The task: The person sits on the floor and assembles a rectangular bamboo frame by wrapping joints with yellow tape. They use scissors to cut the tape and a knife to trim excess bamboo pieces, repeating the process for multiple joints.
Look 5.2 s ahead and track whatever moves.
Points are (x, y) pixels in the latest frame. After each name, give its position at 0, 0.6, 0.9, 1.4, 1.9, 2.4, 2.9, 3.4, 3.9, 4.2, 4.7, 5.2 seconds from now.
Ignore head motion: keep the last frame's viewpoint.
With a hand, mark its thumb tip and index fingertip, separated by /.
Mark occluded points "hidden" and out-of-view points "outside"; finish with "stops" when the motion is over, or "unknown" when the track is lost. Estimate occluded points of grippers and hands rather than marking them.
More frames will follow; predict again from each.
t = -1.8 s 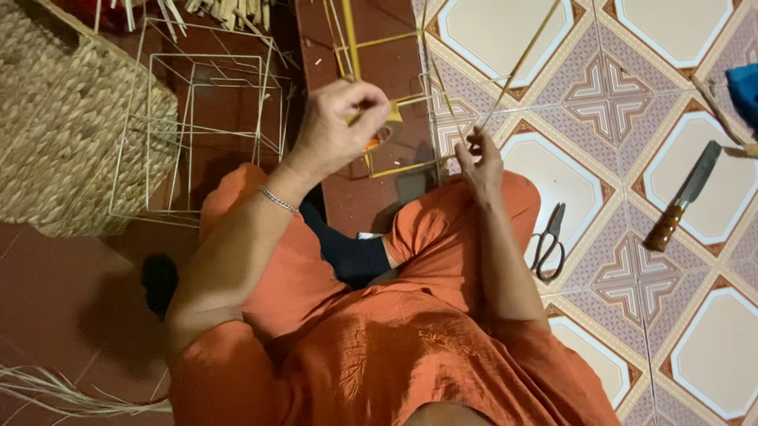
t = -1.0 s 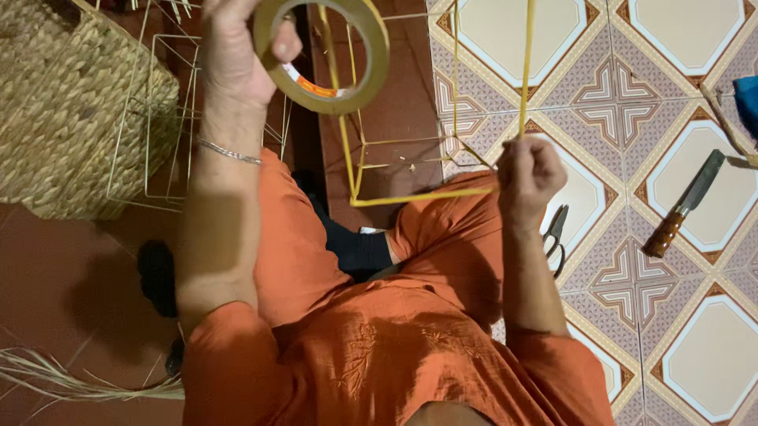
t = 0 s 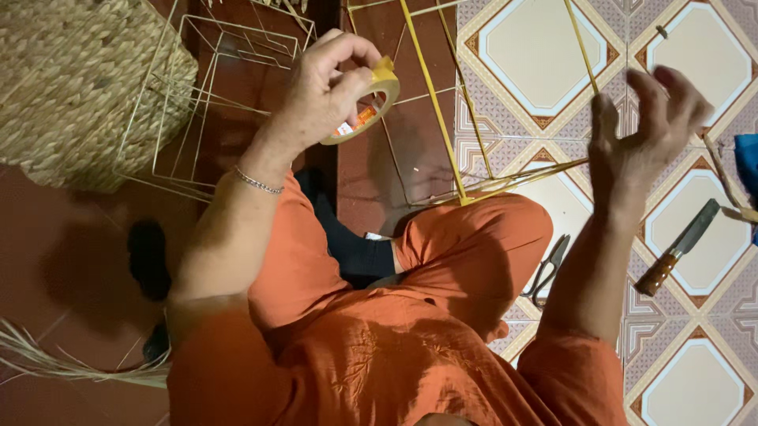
yellow tape roll: (361, 106) (376, 98) (378, 101) (388, 52) (347, 58) (356, 46) (341, 57) (343, 59) (344, 58) (353, 57) hidden hidden
yellow taped rectangular frame: (468, 83) (468, 60) (468, 60) (468, 60) (468, 60) (468, 60) (468, 60) (468, 60) (468, 60) (467, 56) stops
left hand: (371, 69)/(379, 65) (386, 97)/(393, 81) (389, 115)/(378, 58) (342, 88)/(369, 83) (370, 32)/(353, 16) (411, 16)/(367, 9) (402, 12)/(362, 4) (408, 18)/(368, 7) (399, 18)/(364, 26) (399, 13)/outside (402, 13)/(387, 13) (386, 3)/(384, 21)
right hand: (594, 97)/(609, 81) (407, 88)/(411, 91) (412, 77)/(413, 82) outside outside outside outside outside outside outside outside outside

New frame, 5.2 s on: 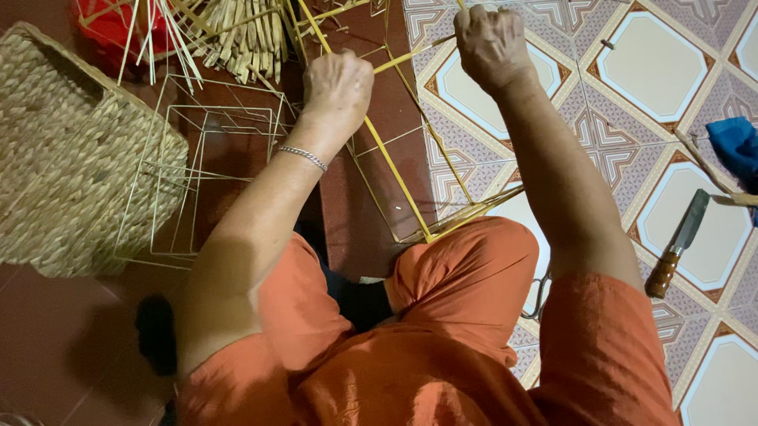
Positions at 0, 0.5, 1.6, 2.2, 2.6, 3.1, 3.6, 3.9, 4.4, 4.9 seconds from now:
yellow tape roll: hidden hidden hidden (327, 132) (326, 115) (321, 131) (330, 128) (341, 90) (424, 96) (413, 110)
yellow taped rectangular frame: (420, 101) (423, 103) (421, 96) (418, 93) (417, 89) (404, 91) (417, 98) (395, 126) (396, 138) (400, 137)
left hand: (343, 72)/(345, 86) (365, 89)/(358, 83) (356, 79)/(360, 80) (363, 73)/(353, 60) (328, 90)/(333, 92) (337, 94)/(334, 108) (340, 110)/(330, 136) (307, 83)/(330, 101) (417, 79)/(427, 83) (424, 85)/(418, 91)
right hand: (472, 30)/(472, 31) (406, 77)/(395, 60) (471, 35)/(471, 41) (475, 23)/outside (481, 30)/outside (379, 60)/(374, 59) (371, 57)/(383, 62) (431, 28)/(432, 32) (474, 68)/(472, 76) (479, 79)/(480, 84)

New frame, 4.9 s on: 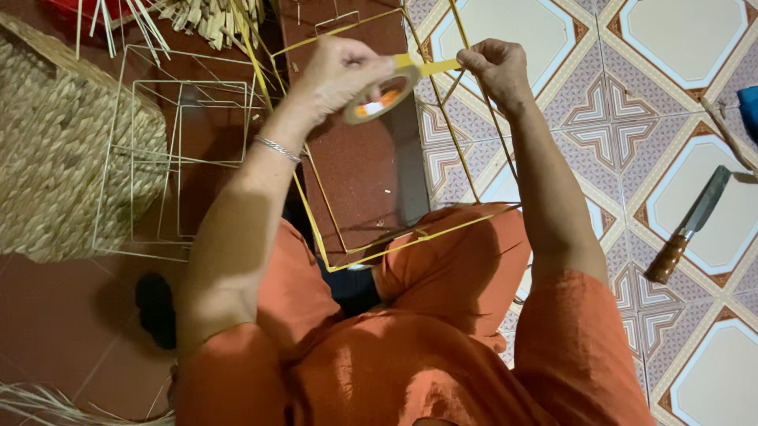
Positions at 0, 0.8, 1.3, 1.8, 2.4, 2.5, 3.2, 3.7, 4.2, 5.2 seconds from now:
yellow tape roll: (380, 93) (245, 132) (258, 133) (228, 143) (233, 142) (233, 140) hidden hidden hidden (313, 142)
yellow taped rectangular frame: (379, 118) (393, 108) (388, 108) (384, 116) (385, 115) (384, 114) (386, 119) (384, 118) (401, 97) (425, 128)
left hand: (390, 66)/(386, 72) (285, 115)/(249, 111) (288, 117)/(260, 109) (298, 116)/(285, 110) (282, 118)/(281, 112) (284, 117)/(286, 111) (299, 123)/(298, 121) (299, 121)/(291, 120) (303, 108)/(305, 111) (320, 110)/(307, 86)
right hand: (461, 54)/(463, 59) (466, 44)/(469, 46) (463, 41)/(469, 38) (446, 58)/(450, 57) (438, 60)/(440, 55) (430, 67)/(432, 62) (348, 102)/(359, 99) (366, 94)/(373, 88) (377, 68)/(385, 58) (321, 94)/(326, 88)

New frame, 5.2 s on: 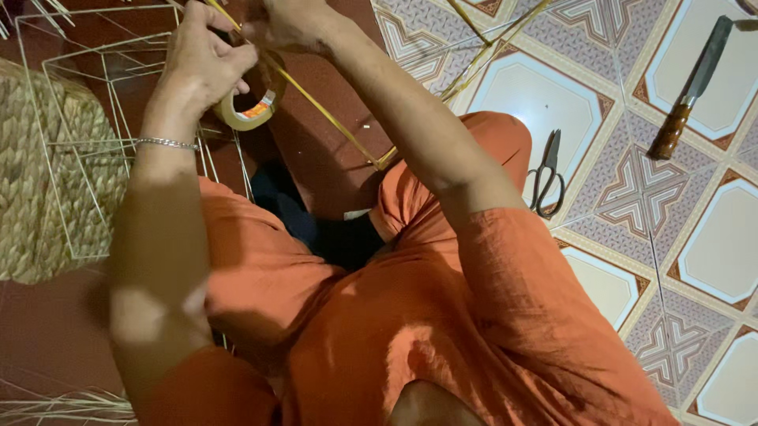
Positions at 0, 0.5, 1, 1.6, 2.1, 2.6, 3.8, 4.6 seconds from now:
yellow tape roll: (250, 95) (242, 79) (276, 102) outside outside outside hidden hidden
yellow taped rectangular frame: (379, 47) (374, 63) (392, 22) outside (298, 11) outside outside outside
left hand: (245, 52)/(220, 23) (224, 46)/(235, 67) (268, 70)/(270, 71) outside outside outside outside outside

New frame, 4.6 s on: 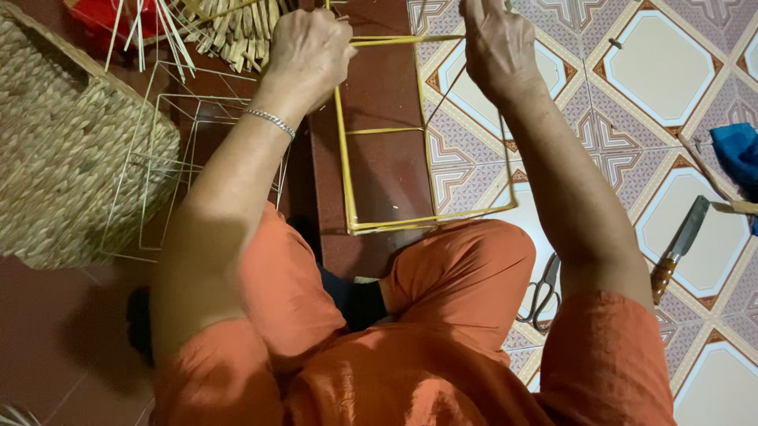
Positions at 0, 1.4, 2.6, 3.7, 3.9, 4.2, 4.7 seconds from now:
yellow tape roll: hidden (335, 116) (346, 123) (353, 132) (339, 126) (346, 128) (347, 137)
yellow taped rectangular frame: (417, 95) (414, 105) (418, 106) (411, 106) (409, 108) (409, 113) (440, 150)
left hand: (339, 47)/(329, 52) (365, 60)/(346, 68) (366, 64)/(350, 77) (371, 74)/(366, 74) (354, 78)/(342, 51) (351, 92)/(344, 86) (355, 101)/(352, 109)
right hand: (491, 20)/outside (400, 55)/(410, 46) (449, 39)/(457, 45) (393, 44)/(394, 64) (395, 41)/(397, 64) (417, 37)/(417, 73) (574, 234)/(579, 237)

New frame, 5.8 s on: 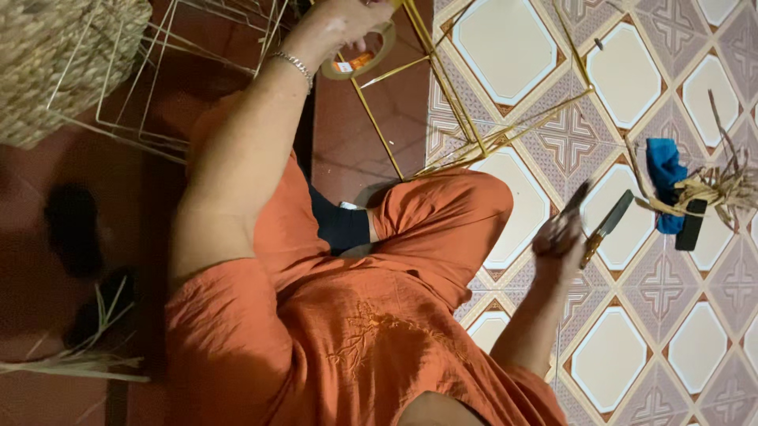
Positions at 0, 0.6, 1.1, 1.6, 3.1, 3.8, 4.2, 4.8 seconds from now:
yellow tape roll: (358, 47) (358, 36) (367, 39) (363, 48) (373, 67) (326, 41) (300, 32) (296, 43)
yellow taped rectangular frame: (462, 65) (440, 35) (438, 33) (446, 35) (446, 35) (488, 47) (565, 68) (521, 75)
black scissors: (566, 218) (409, 19) outside (404, 20) (493, 246) (534, 233) hidden hidden
left hand: (394, 2)/(379, 21) outside outside (393, 3)/(386, 4) (404, 9)/(399, 13) outside outside outside
right hand: (583, 219)/(567, 220) (468, 17)/(446, 48) outside/(449, 44) outside/(444, 55) (496, 231)/(507, 236) (573, 117)/(554, 124) (557, 126)/(554, 124) (528, 179)/(542, 172)

